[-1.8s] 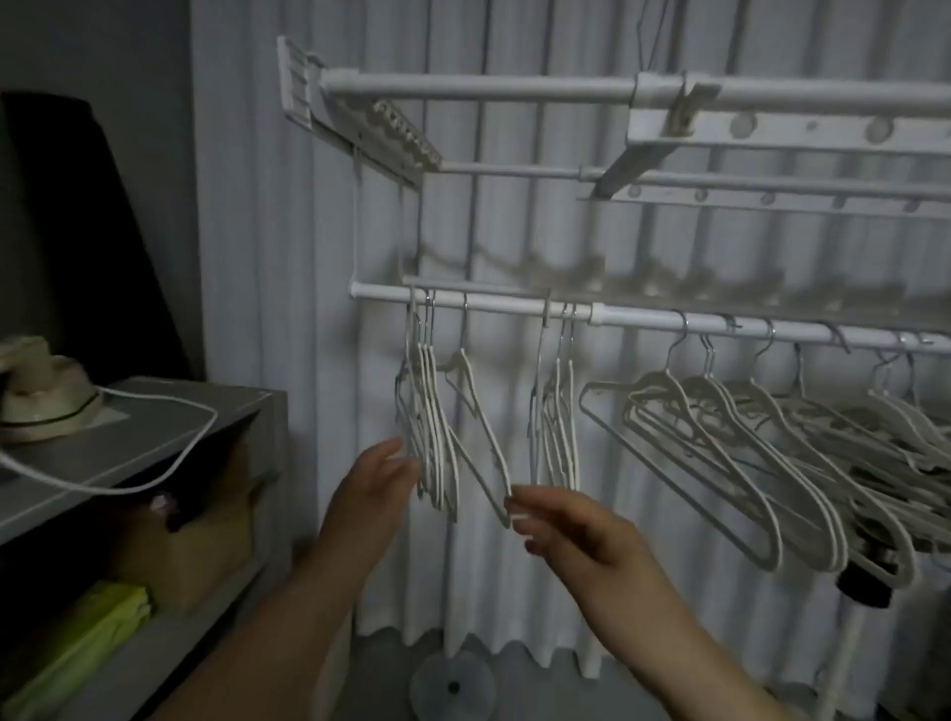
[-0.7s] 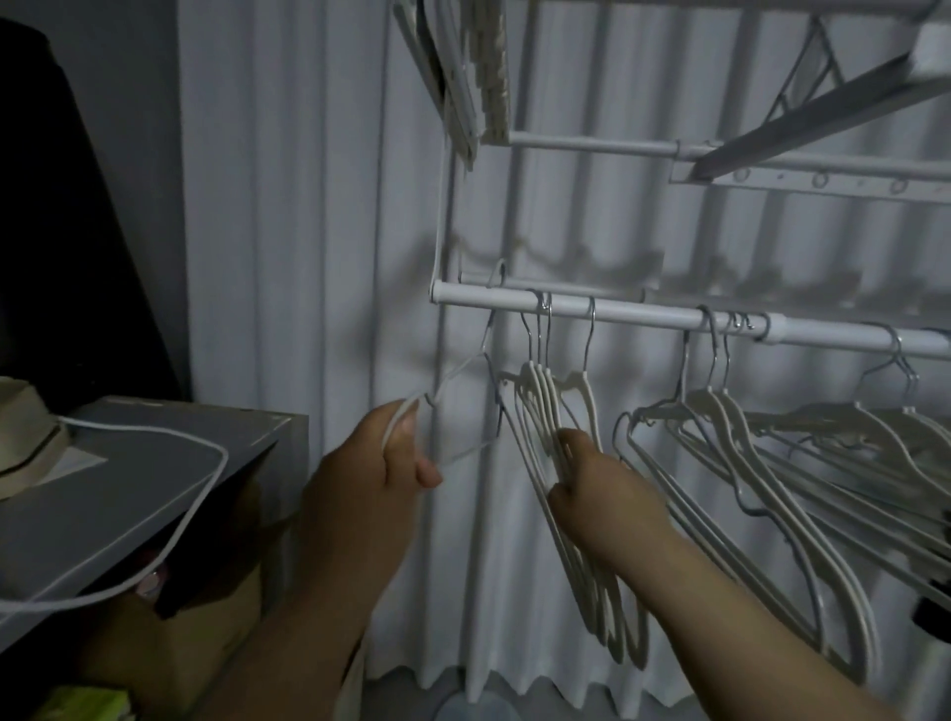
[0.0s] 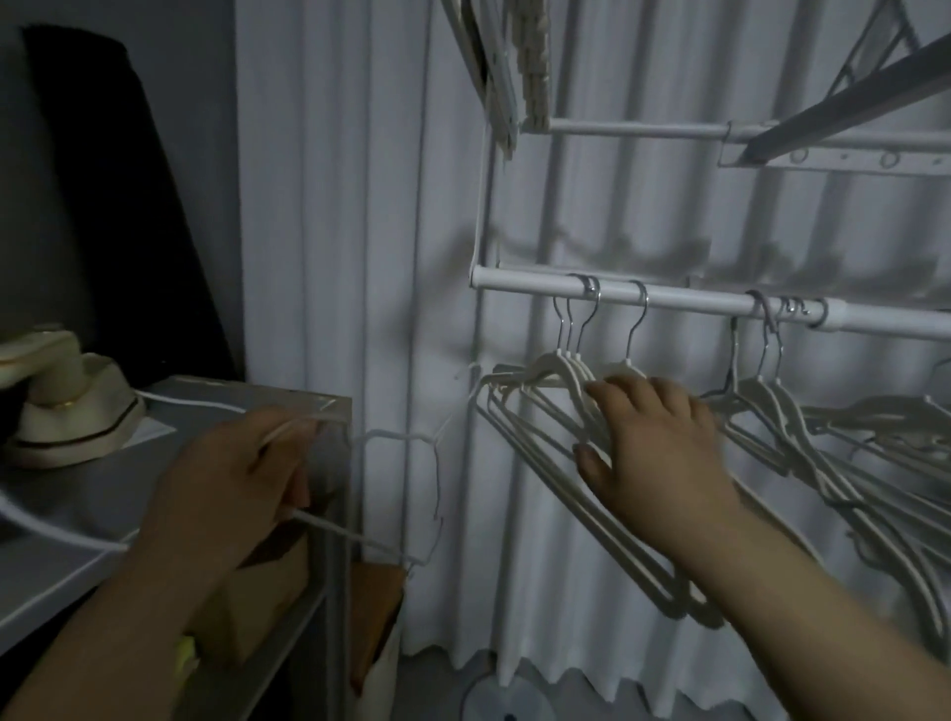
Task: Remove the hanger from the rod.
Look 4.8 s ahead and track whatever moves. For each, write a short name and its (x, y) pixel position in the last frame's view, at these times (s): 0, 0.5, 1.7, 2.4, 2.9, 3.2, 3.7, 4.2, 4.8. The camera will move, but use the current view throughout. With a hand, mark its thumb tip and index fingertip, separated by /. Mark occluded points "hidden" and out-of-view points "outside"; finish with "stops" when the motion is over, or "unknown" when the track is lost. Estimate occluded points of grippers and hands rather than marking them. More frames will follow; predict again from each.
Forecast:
thin white wire hanger: (379, 483) (436, 552) (461, 455) (468, 450) (497, 428) stops
white plastic hanger: (576, 476) (560, 466) (560, 466) (560, 466) (543, 425) (547, 443) (551, 433) (558, 429) (553, 493)
white plastic hanger: (602, 483) (578, 465) (578, 465) (578, 465) (559, 477) (622, 484) (675, 489) (712, 497) (693, 456)
white plastic hanger: (621, 488) (613, 488) (606, 482) (557, 470) (558, 481) (629, 497) (680, 500) (719, 507) (722, 472)
white plastic hanger: (669, 491) (663, 500) (636, 490) (613, 493) (597, 492) (653, 499) (715, 503) (773, 520) (836, 471)
left hand: (322, 411)/(330, 474) (183, 401)/(199, 440) (495, 364)/(507, 352) (493, 367)/(475, 337) (566, 453)/(542, 420) (570, 466)/(537, 429) (501, 439)/(505, 458) (513, 421)/(518, 436) (480, 462)/(482, 471)
right hand: (570, 428)/(580, 363) (517, 375)/(514, 402) (567, 385)/(606, 344) (549, 393)/(586, 381) (545, 414)/(576, 382) (586, 411)/(590, 397) (639, 422)/(634, 405) (670, 429)/(667, 407) (592, 372)/(583, 337)

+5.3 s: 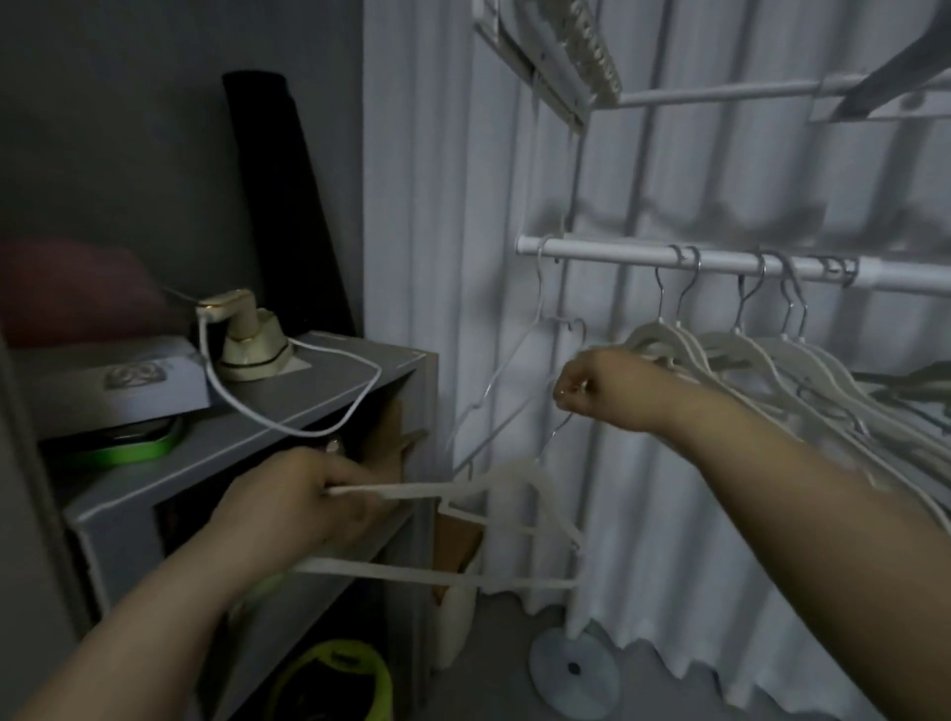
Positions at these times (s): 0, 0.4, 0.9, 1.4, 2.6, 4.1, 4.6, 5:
white plastic hanger: (468, 528) (505, 628) (551, 638) (524, 619) (562, 478) (558, 377) stops
white plastic hanger: (669, 357) (669, 357) (669, 357) (669, 357) (669, 357) (703, 374) (703, 432) (695, 589)
left hand: (382, 494)/(396, 514) (346, 509)/(346, 480) (616, 659)/(556, 628) (517, 607)/(520, 592) (568, 440)/(574, 449) (561, 394)/(530, 333) (510, 408)/(492, 369) (561, 463)/(564, 457)
right hand: (550, 404)/(547, 404) (547, 448)/(548, 450) (564, 416)/(568, 422) (605, 403)/(594, 415) (687, 418)/(692, 379) (732, 417)/(720, 390) (695, 418)/(687, 406) (754, 527)/(715, 512)

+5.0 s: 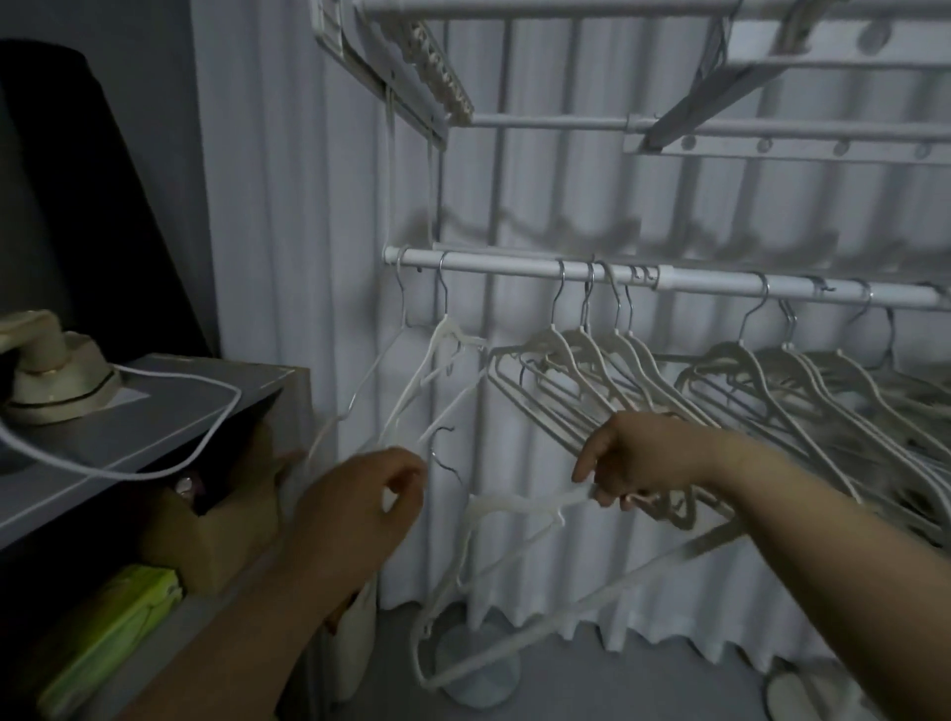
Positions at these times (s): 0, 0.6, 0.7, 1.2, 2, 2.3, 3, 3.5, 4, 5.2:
white plastic hanger: (542, 557) (456, 694) (411, 668) (456, 487) (513, 352) (487, 355) (485, 361) (489, 371) (473, 381) (473, 381)
white plastic hanger: (565, 394) (565, 394) (565, 394) (565, 394) (583, 413) (581, 423) (584, 422) (574, 423) (573, 426) (463, 397)
white plastic hanger: (606, 394) (606, 394) (606, 394) (606, 394) (595, 418) (596, 422) (600, 423) (590, 427) (589, 431) (476, 401)
thin white wire hanger: (672, 402) (672, 402) (672, 402) (672, 402) (672, 402) (672, 402) (672, 402) (672, 402) (672, 402) (606, 422)
left hand: (428, 466)/(432, 459) (371, 592)/(382, 601) (354, 583)/(360, 594) (417, 440)/(408, 438) (481, 331)/(463, 331) (444, 332)/(436, 330) (455, 345)/(445, 344) (488, 341)/(481, 322) (630, 401)/(574, 364) (472, 402)/(469, 377)
right hand: (593, 494)/(565, 487) (585, 505)/(569, 497) (596, 452)/(590, 436) (592, 422)/(591, 381) (582, 421)/(576, 380) (589, 424)/(577, 379) (594, 420)/(592, 371) (583, 410)/(568, 374) (661, 398)/(661, 375) (606, 377)/(619, 321)

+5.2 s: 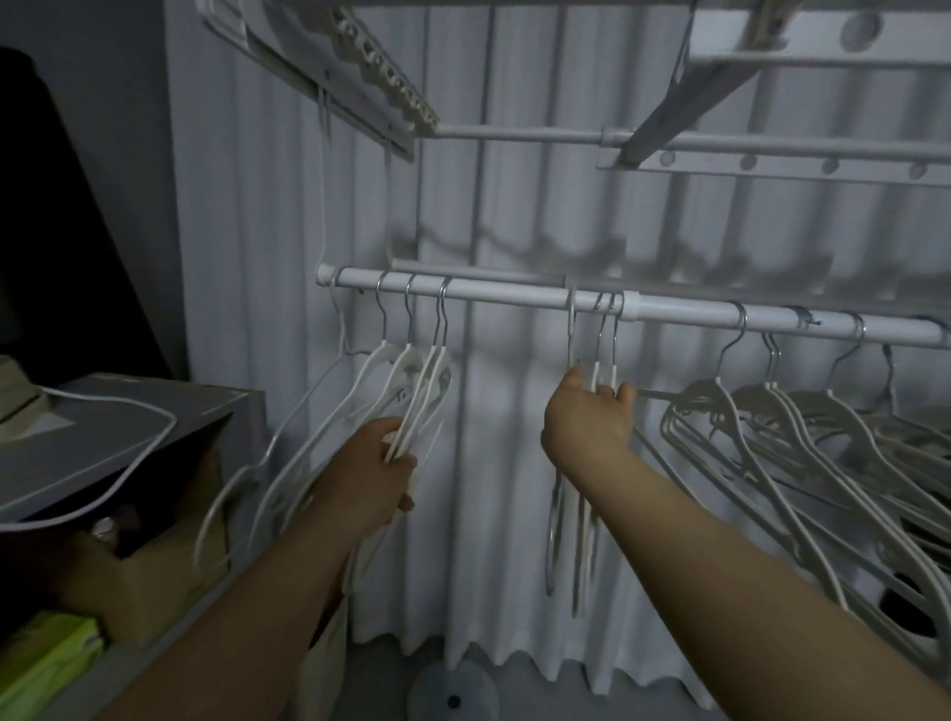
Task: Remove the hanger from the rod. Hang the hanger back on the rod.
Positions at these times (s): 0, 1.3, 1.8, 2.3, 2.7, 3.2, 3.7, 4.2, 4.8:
white plastic hanger: (404, 439) (425, 430) (420, 445) stops
white plastic hanger: (419, 443) (439, 436) (433, 449) stops
thin white wire hanger: (560, 476) (581, 449) (616, 640) outside outside (485, 569) (498, 457) (451, 464) (483, 446)
white plastic hanger: (597, 491) (597, 491) (597, 491) (597, 491) (597, 491) (648, 479) (629, 479) (636, 492) (642, 465)
white plastic hanger: (582, 491) (582, 491) (582, 491) (582, 491) (582, 491) (646, 489) (635, 480) (644, 478) (644, 478)
left hand: (407, 448)/(409, 417) (374, 456)/(378, 409) (394, 604)/(408, 555) outside outside (495, 526)/(522, 523) (515, 374)/(541, 375) (478, 394)/(486, 387) (534, 332)/(531, 296)
right hand: (567, 419)/(583, 355) (576, 404)/(567, 397) (614, 582)/(605, 582) outside (693, 555)/(722, 478) (659, 518)/(655, 455) (612, 459)/(611, 413) (612, 440)/(604, 451) (634, 437)/(623, 424)

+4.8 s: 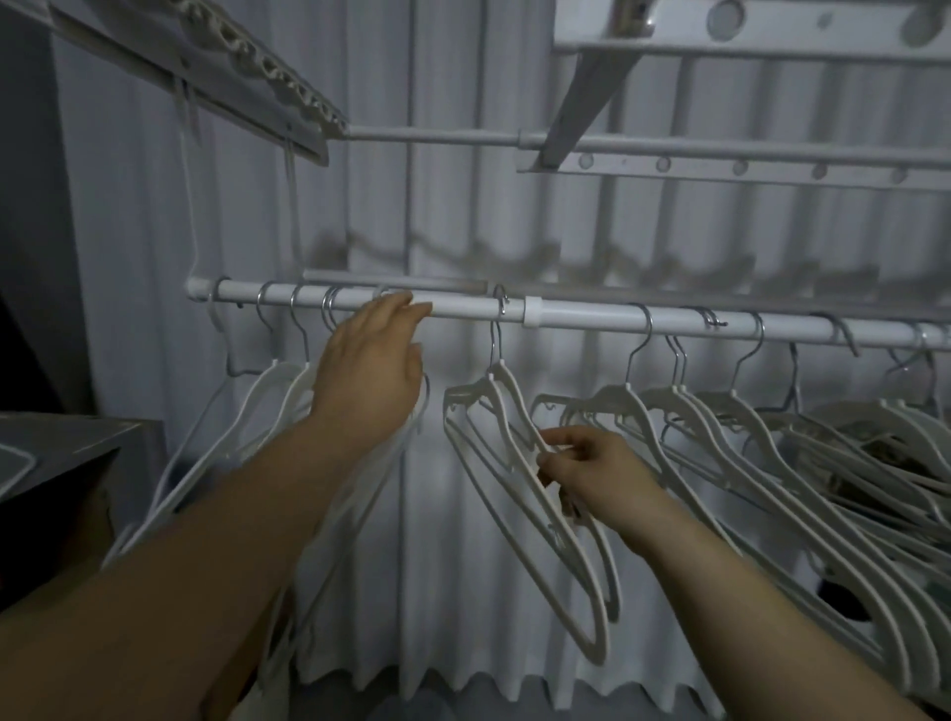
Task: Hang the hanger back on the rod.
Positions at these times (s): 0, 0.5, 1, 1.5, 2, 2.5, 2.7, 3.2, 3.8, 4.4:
thin white wire hanger: (371, 476) (371, 469) (349, 477) stops
white plastic hanger: (553, 483) (543, 508) (663, 698) outside outside outside outside (499, 692) (566, 480) (560, 526)
white plastic hanger: (528, 505) (528, 505) (509, 523) (536, 525) (536, 525) (536, 525) (536, 525) (536, 525) (509, 496) (489, 475)
left hand: (415, 344)/(419, 304) (425, 326)/(424, 273) (586, 520)/(566, 502) outside/(635, 618) outside outside (421, 711)/outside (405, 546)/(397, 566) (488, 421)/(493, 424) (497, 430)/(469, 387)
right hand: (535, 454)/(528, 439) (553, 492)/(542, 501) (677, 671)/(659, 625) outside outside (601, 579)/(643, 491) (562, 523)/(621, 460) (609, 522)/(623, 455) (669, 515)/(661, 465) (662, 497)/(665, 441)

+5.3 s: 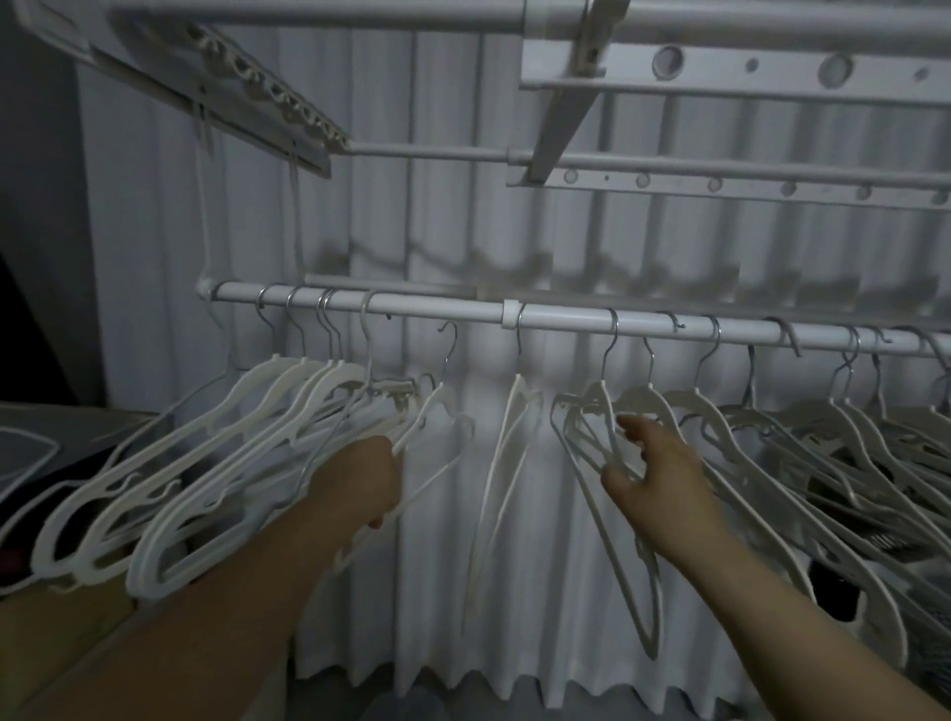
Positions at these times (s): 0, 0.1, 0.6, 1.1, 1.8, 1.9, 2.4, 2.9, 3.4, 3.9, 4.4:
white plastic hanger: (193, 446) (193, 446) (193, 446) (193, 446) (193, 446) (193, 446) (196, 453) (195, 451) (219, 437) stops
white plastic hanger: (235, 453) (235, 453) (235, 453) (235, 453) (235, 453) (235, 453) (240, 459) (255, 443) (284, 441) (274, 422) (275, 432)
white plastic hanger: (275, 461) (275, 461) (275, 461) (275, 461) (275, 461) (275, 461) (291, 462) (301, 443) (321, 441) (307, 431) (299, 442)
white plastic hanger: (293, 467) (293, 467) (293, 467) (293, 467) (293, 467) (293, 467) (311, 465) (317, 447) (338, 445) (322, 436) (314, 448)
white plastic hanger: (416, 461) (403, 476) (343, 582) (410, 684) outside outside (426, 606) (397, 505) (381, 469) (428, 478) (442, 414)
left hand: (382, 485)/(387, 485) (368, 488)/(372, 500) (233, 549)/(220, 601) (231, 585)/(220, 628) (434, 567)/(442, 528) (434, 569)/(436, 521) (291, 483)/(309, 456) (260, 459)/(261, 424) (264, 459)/(271, 445) (260, 435)/(275, 422) (520, 465)/(530, 423)
right hand: (600, 462)/(609, 410) (572, 442)/(565, 401) (415, 489)/(436, 486) (428, 559)/(451, 577) (501, 549)/(498, 563) (507, 538)/(501, 558) (486, 427)/(486, 473) (459, 344)/(451, 377) (445, 326)/(433, 354) (454, 352)/(460, 363) (672, 407)/(674, 387)

